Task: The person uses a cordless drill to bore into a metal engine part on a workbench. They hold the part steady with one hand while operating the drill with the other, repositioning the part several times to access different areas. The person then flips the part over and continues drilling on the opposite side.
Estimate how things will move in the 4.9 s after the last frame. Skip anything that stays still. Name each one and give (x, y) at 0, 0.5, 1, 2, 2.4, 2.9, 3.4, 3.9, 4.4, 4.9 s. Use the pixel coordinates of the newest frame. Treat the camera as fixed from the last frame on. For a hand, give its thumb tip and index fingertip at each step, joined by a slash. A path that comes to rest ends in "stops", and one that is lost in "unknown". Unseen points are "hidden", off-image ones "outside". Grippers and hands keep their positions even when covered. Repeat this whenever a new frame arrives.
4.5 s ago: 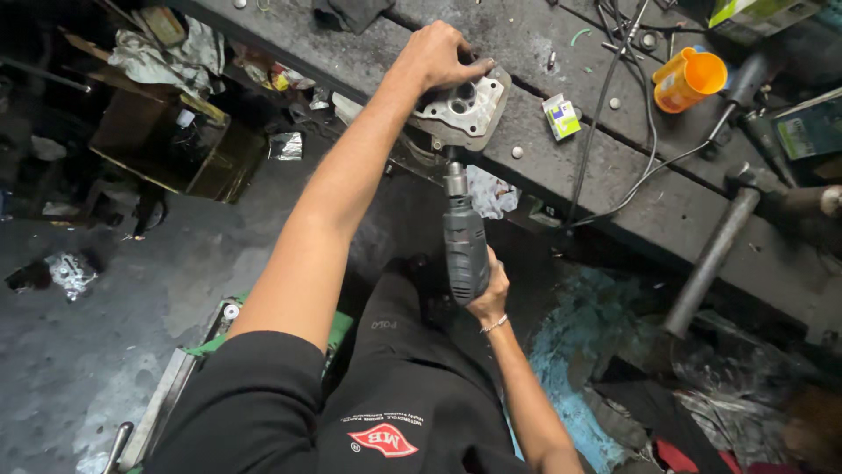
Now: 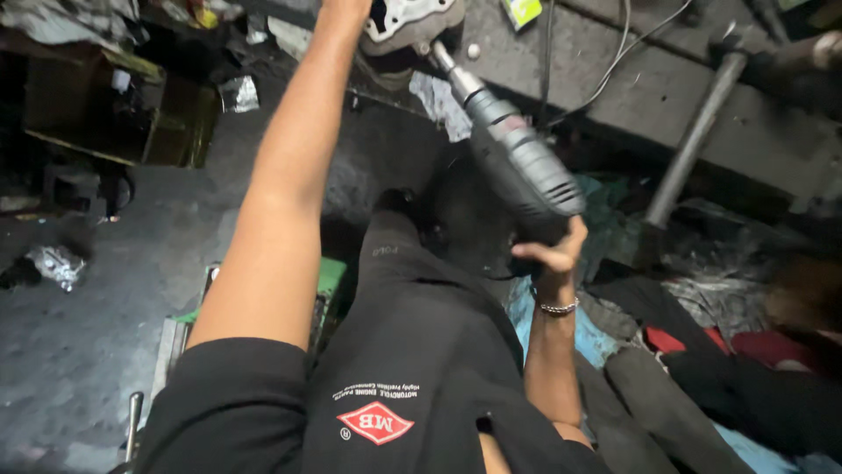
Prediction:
grey electric drill: (521, 158) (502, 159) (469, 157) (435, 183) (416, 181) (427, 176) (433, 184) (439, 187) (434, 179) (467, 182)
metal engine cylinder head: hidden hidden (407, 0) (396, 6) outside (394, 18) (388, 23) (386, 28) (376, 34) (379, 25)
right hand: (520, 247)/(543, 203) (504, 235)/(511, 196) (486, 233)/(502, 141) (410, 222)/(448, 184) (414, 222)/(445, 182) (433, 209)/(455, 176) (436, 219)/(463, 176) (455, 223)/(469, 175) (440, 220)/(458, 161) (472, 259)/(474, 215)

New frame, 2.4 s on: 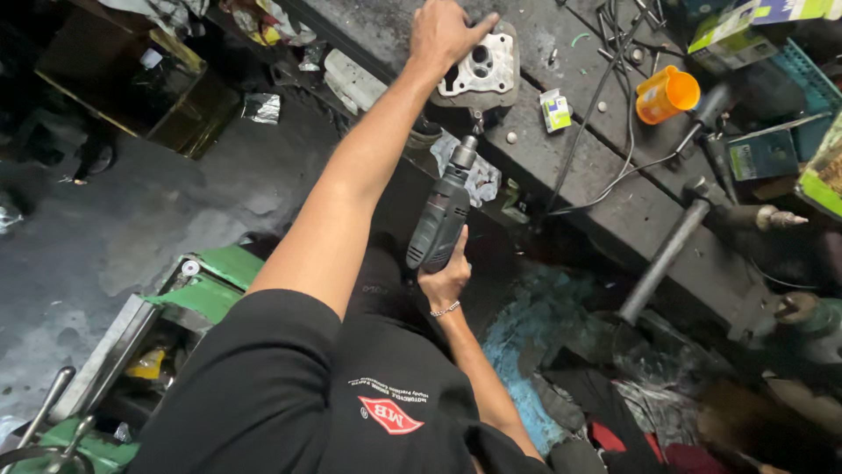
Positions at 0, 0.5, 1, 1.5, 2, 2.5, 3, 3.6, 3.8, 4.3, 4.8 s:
grey electric drill: (441, 219) (447, 218) (452, 227) (454, 231) (451, 224) (481, 234) (530, 221) (559, 299) (555, 233) (531, 81) (539, 200)
metal engine cylinder head: (480, 66) (473, 82) (470, 83) (469, 86) (459, 87) (463, 82) (466, 85) (482, 77) (492, 88) stops
left hand: (495, 21)/(462, 29) (503, 38)/(462, 43) (500, 46)/(470, 43) (502, 48)/(469, 41) (492, 52)/(465, 42) (493, 51)/(463, 44) (497, 45)/(460, 40) (462, 71)/(437, 47) (449, 105)/(430, 74) (325, 244)/(320, 222) (316, 143)/(304, 133)
right hand: (426, 255)/(469, 226) (442, 250)/(474, 224) (443, 259)/(482, 227) (458, 268)/(486, 227) (444, 262)/(478, 213) (468, 304)/(479, 265) (549, 302)/(525, 259) (528, 367)/(522, 354) (529, 305)/(572, 257) (531, 163)/(549, 85) (526, 275)/(576, 212)

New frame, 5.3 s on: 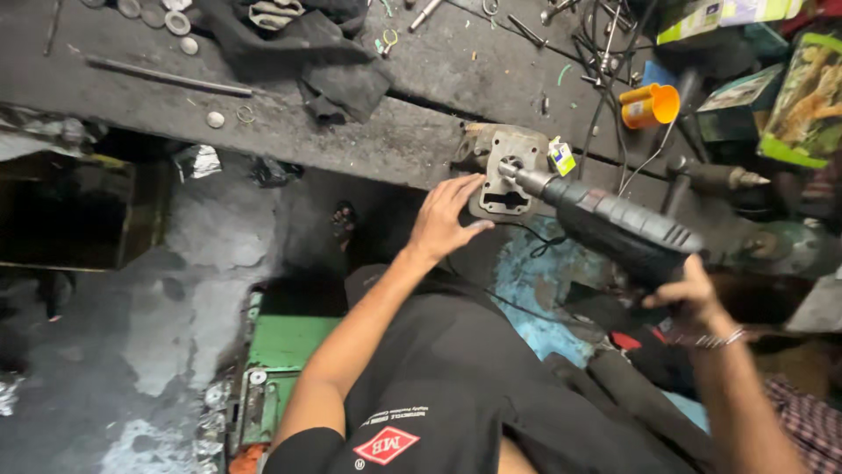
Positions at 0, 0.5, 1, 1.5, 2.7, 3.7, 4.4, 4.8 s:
grey electric drill: (616, 226) (601, 87) (585, 254) (570, 335) (530, 283) (505, 264) stops
metal engine cylinder head: (508, 174) (503, 173) (505, 173) (529, 170) (516, 153) (520, 164) stops
left hand: (491, 226)/(481, 181) (487, 219)/(466, 169) (479, 219)/(473, 170) (549, 237)/(543, 212) (518, 101)/(494, 99) (528, 113)/(505, 109) (527, 116)/(501, 110) (524, 118)/(500, 113)
right hand: (667, 303)/(638, 261) (702, 205)/(644, 136) (627, 321)/(621, 247) (562, 402)/(569, 372) (521, 341)/(509, 326) (498, 313)/(487, 298) (493, 312)/(483, 297) (490, 313)/(482, 298)

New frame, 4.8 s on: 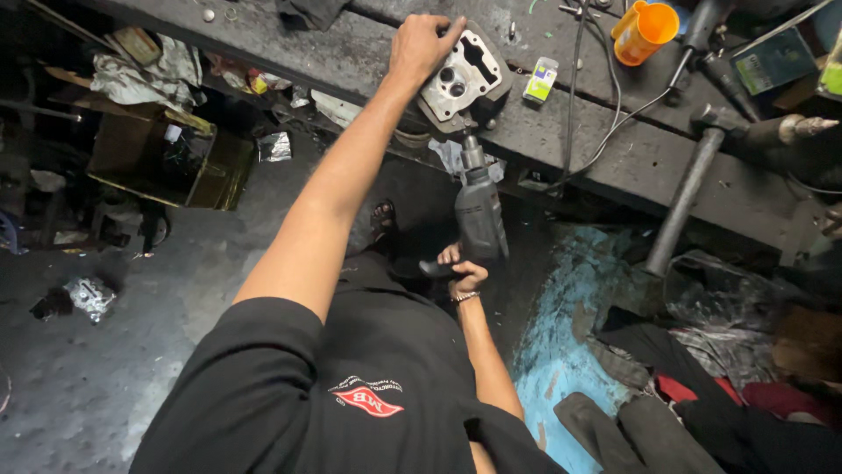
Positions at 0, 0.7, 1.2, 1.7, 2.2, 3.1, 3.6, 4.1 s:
grey electric drill: (480, 216) (492, 227) (563, 202) (502, 211) (473, 222) (484, 214) (485, 212) (486, 206)
right hand: (462, 267)/(458, 252) (468, 274)/(464, 264) (582, 248)/(583, 218) (487, 262)/(481, 254) (462, 271)/(486, 248) (460, 257)/(459, 245) (480, 258)/(471, 247) (475, 259)/(467, 248)

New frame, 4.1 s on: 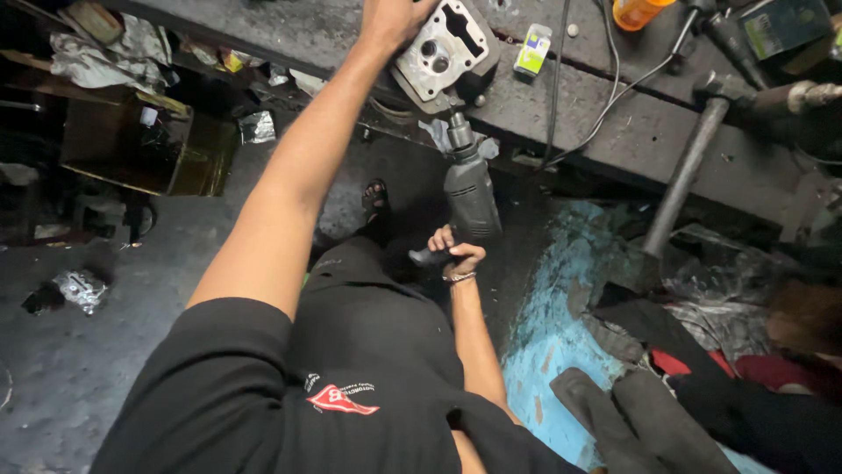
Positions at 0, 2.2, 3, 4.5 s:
grey electric drill: (471, 195) (494, 198) (475, 222) (477, 206)
right hand: (461, 251)/(453, 239) (487, 255)/(477, 236) (445, 258)/(447, 246) (458, 252)/(454, 240)

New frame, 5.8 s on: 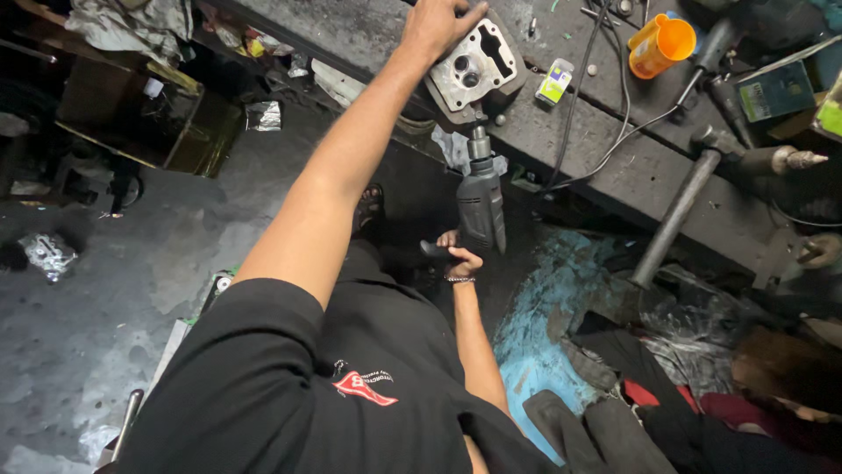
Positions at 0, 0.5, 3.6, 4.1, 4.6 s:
grey electric drill: (480, 208) (480, 210) (482, 222) (489, 210) (546, 269)
metal engine cylinder head: (474, 68) (474, 73) hidden hidden (476, 42)
right hand: (454, 248)/(452, 238) (455, 247)/(456, 232) (461, 264)/(496, 238) (480, 262)/(471, 253) (515, 331)/(513, 304)

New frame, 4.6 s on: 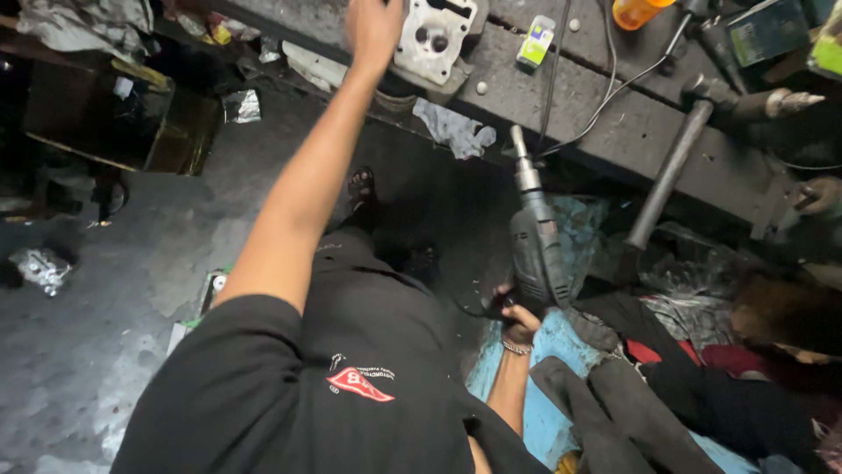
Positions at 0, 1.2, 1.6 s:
grey electric drill: (538, 248) (454, 41) (532, 130)
metal engine cylinder head: (437, 36) outside outside
left hand: outside (326, 127)/(310, 102) (412, 137)/(398, 49)
right hand: (511, 311)/(508, 285) (470, 134)/(487, 49) (506, 198)/(557, 147)

